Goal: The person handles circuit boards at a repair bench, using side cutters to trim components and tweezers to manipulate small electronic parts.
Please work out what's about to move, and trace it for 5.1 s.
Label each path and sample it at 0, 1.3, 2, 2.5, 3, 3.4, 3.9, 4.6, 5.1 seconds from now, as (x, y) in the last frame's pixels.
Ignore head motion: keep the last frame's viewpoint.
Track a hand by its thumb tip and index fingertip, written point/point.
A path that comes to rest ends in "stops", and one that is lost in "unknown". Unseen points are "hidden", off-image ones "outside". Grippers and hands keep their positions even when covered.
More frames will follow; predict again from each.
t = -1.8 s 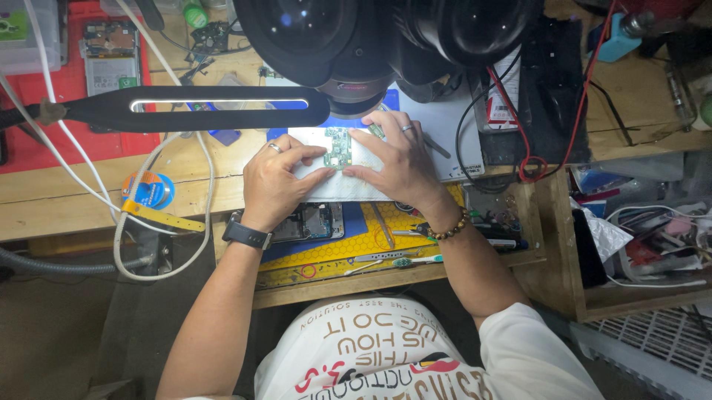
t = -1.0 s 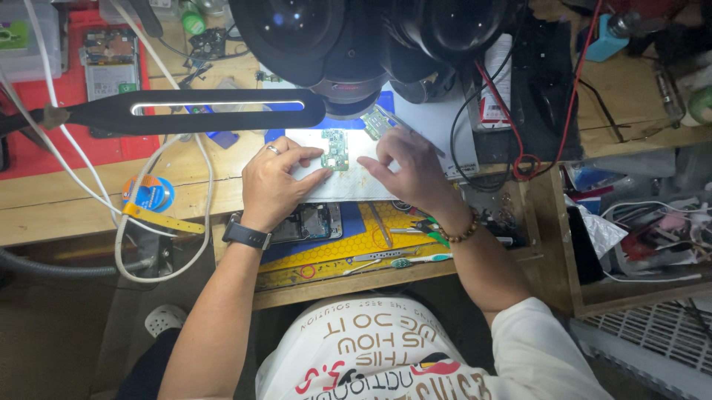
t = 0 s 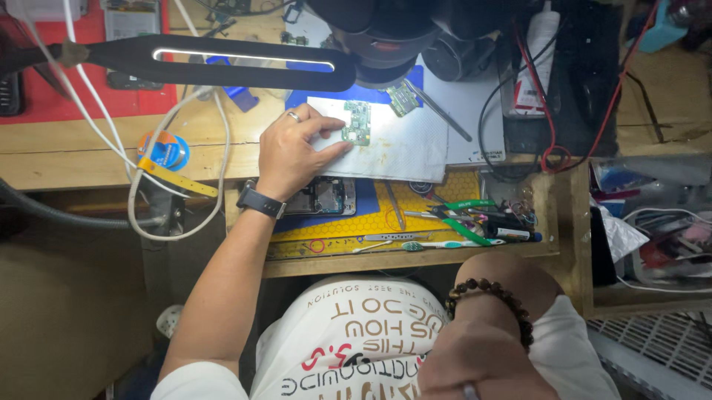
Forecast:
green circuit board with square cutout: (357, 122) (359, 121) (360, 122) (359, 121) (357, 122) (356, 122) (342, 139) (343, 146) (343, 149)
curved metal tweezers: (439, 111) (427, 101) (433, 103) (432, 104) (431, 106) (432, 104) (430, 98) (400, 122) (400, 118)
left hand: (347, 146)/(340, 128) (348, 144)/(343, 124) (348, 144)/(343, 124) (347, 145)/(342, 125) (347, 144)/(341, 127) (345, 142)/(339, 123) (343, 165)/(330, 148) (325, 154)/(335, 107) (332, 158)/(336, 107)
right hand: (385, 362)/(428, 363) (421, 108)/(430, 110) (429, 104)/(428, 95) (426, 106)/(427, 96) (423, 107)/(425, 97) (424, 103)/(428, 93) (429, 102)/(433, 91) (404, 127)/(407, 116) (401, 124)/(404, 113)

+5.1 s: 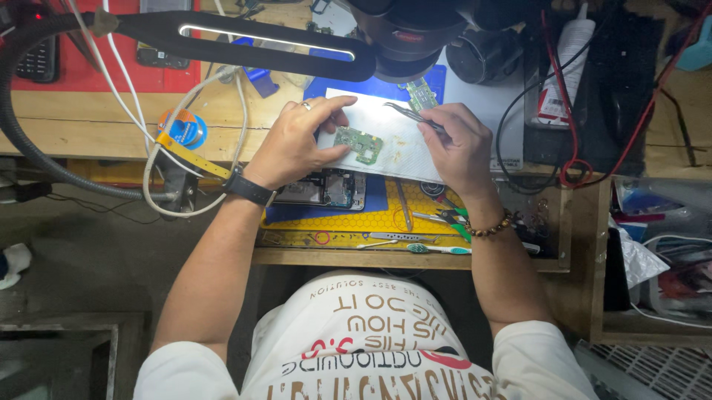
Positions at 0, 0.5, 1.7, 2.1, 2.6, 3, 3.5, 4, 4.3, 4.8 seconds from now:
green circuit board with square cutout: (358, 144) (371, 145) (367, 127) (366, 116) (361, 100) stops
olive-green circuit board with chips: (421, 94) (421, 94) (421, 94) (421, 94) (421, 94) (427, 97) (437, 96) (442, 95) (441, 95) (430, 102)
curved metal tweezers: (418, 118) (420, 118) (419, 117) (421, 117) (453, 105) (438, 100) (482, 101) (486, 103) (486, 102) (477, 105)
left hand: (347, 152)/(355, 101) (360, 154)/(358, 110) (348, 124)/(347, 120) (347, 107)/(348, 104) (341, 108)/(340, 106) (348, 119)/(343, 113) stops
right hand: (419, 124)/(423, 113) (419, 124)/(423, 113) (420, 123)/(424, 113) (421, 123)/(424, 112) (442, 106)/(452, 98) (420, 106)/(434, 98) (462, 96)/(458, 103) (468, 93)/(462, 105) (468, 93)/(462, 102) (457, 96)/(450, 107)

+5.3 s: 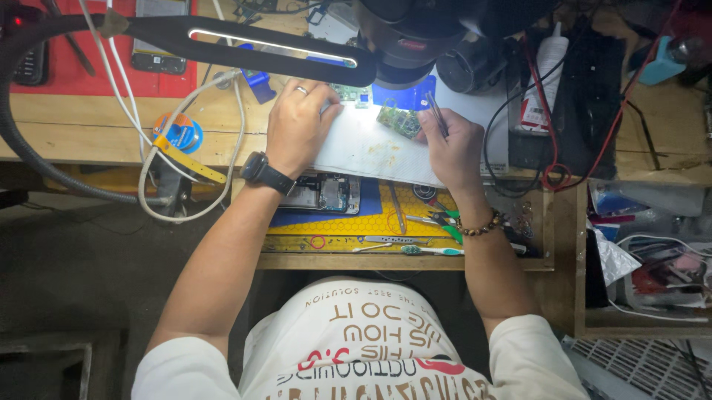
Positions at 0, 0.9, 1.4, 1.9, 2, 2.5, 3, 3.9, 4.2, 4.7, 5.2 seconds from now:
olive-green circuit board with chips: (400, 122) (362, 136) (356, 139) (359, 132) stops
curved metal tweezers: (437, 116) (405, 127) (405, 140) stops
left hand: (339, 106)/(334, 103) (344, 154)/(342, 141) (353, 163)/(351, 149) (359, 156)/(354, 150) stops
right hand: (421, 112)/(420, 120) (412, 136)/(411, 124) (411, 145)/(415, 138) (410, 149)/(411, 140) stops

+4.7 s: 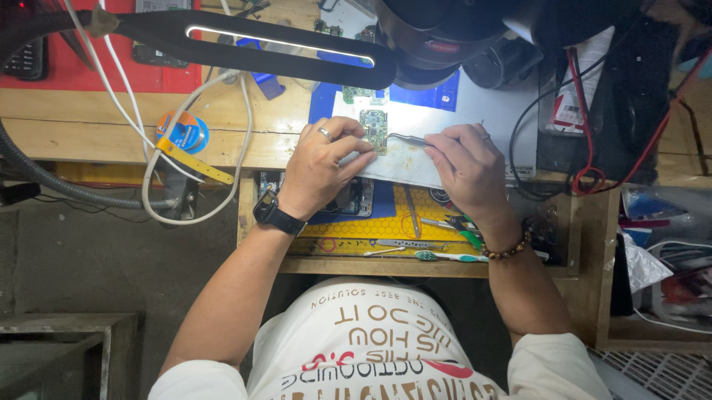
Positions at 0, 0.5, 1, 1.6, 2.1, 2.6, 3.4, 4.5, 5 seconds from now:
left hand: (370, 158)/(367, 152) (371, 158)/(367, 152) (371, 158)/(367, 154) (370, 158)/(367, 152) (369, 157)/(366, 151) (369, 158)/(366, 153) (374, 158)/(368, 149) (293, 234)/(272, 238) (359, 188)/(360, 156)
right hand: (426, 149)/(428, 139) (426, 151)/(427, 141) (425, 152)/(427, 144) (425, 151)/(429, 140) (424, 152)/(427, 141) (428, 154)/(428, 149) (437, 140)/(440, 131) (435, 141)/(436, 131) (426, 141)/(427, 131)

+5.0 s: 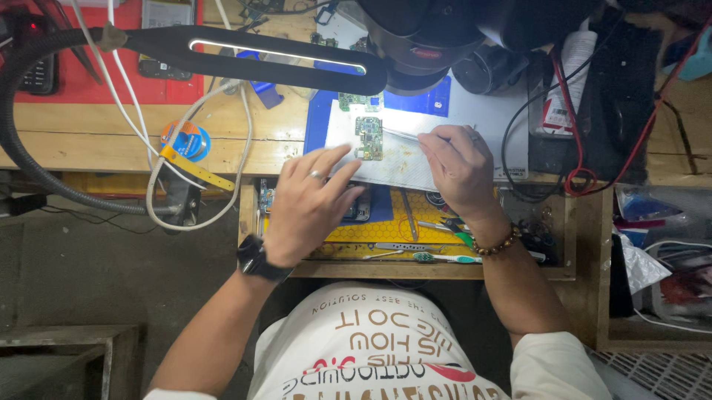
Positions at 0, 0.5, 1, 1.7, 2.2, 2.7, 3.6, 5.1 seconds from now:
curved metal tweezers: (416, 138) (414, 140) (415, 140) (423, 122) (418, 127) (416, 132) (418, 126) (413, 134)
left hand: (356, 192)/(356, 161) (378, 174)/(374, 151) stops
right hand: (421, 146)/(421, 136) (426, 150)/(415, 137) (428, 154)/(415, 139) (427, 128)/(421, 123) (420, 138)/(418, 125) (419, 143)/(417, 130) (427, 137)/(419, 123) (421, 146)/(409, 129)

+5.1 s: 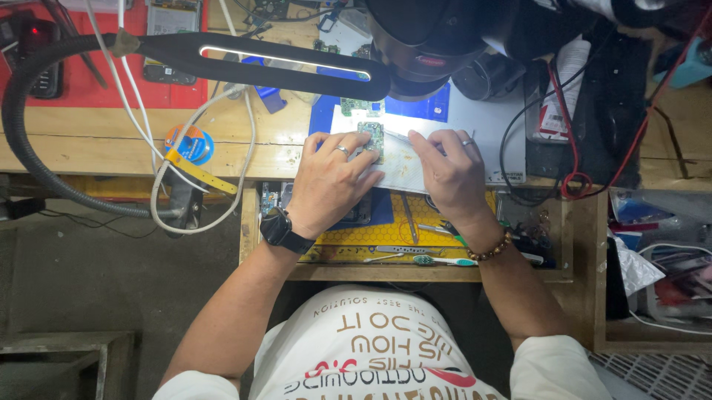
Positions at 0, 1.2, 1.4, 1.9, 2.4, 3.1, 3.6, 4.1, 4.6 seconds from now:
curved metal tweezers: (413, 139) (412, 135) (413, 141) (412, 137) (413, 138) (419, 131) (419, 168) (392, 198) (392, 197)
left hand: (379, 174)/(375, 157) (378, 174)/(375, 156) (378, 173)/(375, 156) (378, 175)/(375, 157) (378, 175)/(374, 157) (376, 163)/(372, 152) (382, 132)/(378, 130) (380, 127)/(374, 124) (378, 126)/(370, 124)
right hand: (420, 150)/(409, 134) (426, 147)/(414, 129) (422, 150)/(410, 134) (422, 149)/(409, 132) (417, 148)/(406, 134) (423, 141)/(421, 125) (402, 169)/(407, 147) (383, 182)/(380, 163) (382, 181)/(380, 163)

